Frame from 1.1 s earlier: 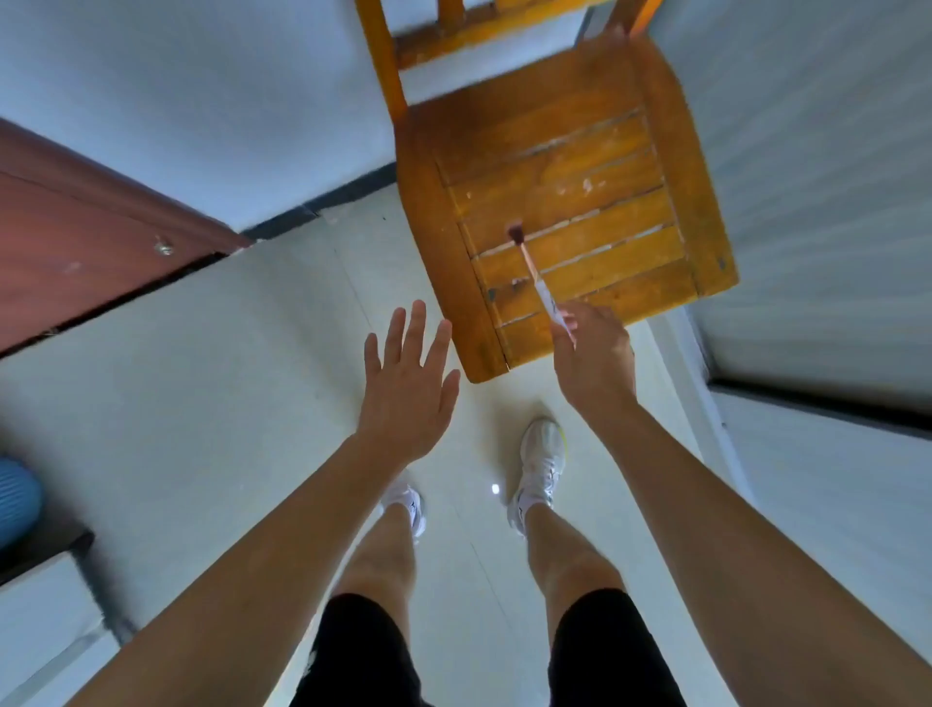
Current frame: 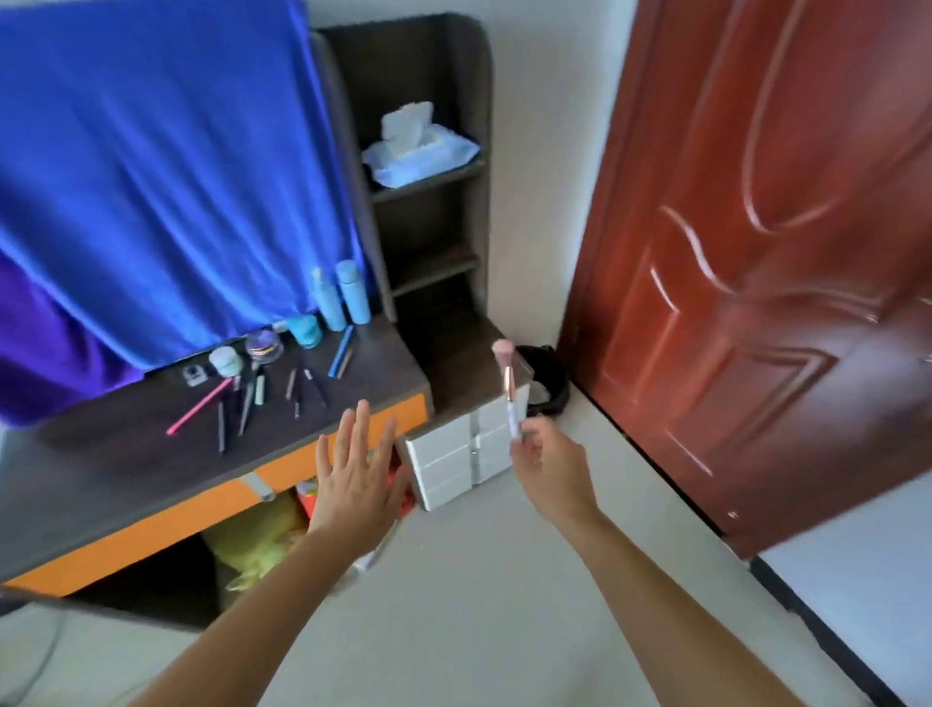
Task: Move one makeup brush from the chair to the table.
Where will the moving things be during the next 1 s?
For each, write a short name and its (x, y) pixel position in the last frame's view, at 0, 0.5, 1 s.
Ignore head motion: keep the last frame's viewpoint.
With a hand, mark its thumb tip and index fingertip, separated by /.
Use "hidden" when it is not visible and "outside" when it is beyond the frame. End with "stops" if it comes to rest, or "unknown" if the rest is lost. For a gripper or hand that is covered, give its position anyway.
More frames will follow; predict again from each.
makeup brush with white handle and pink bristles: (510, 391) (390, 352) (370, 354)
left hand: (402, 466)/(385, 423) (344, 419)/(318, 397) (338, 419)/(319, 397)
right hand: (513, 443)/(513, 437) (402, 381)/(406, 380) (369, 372)/(377, 369)

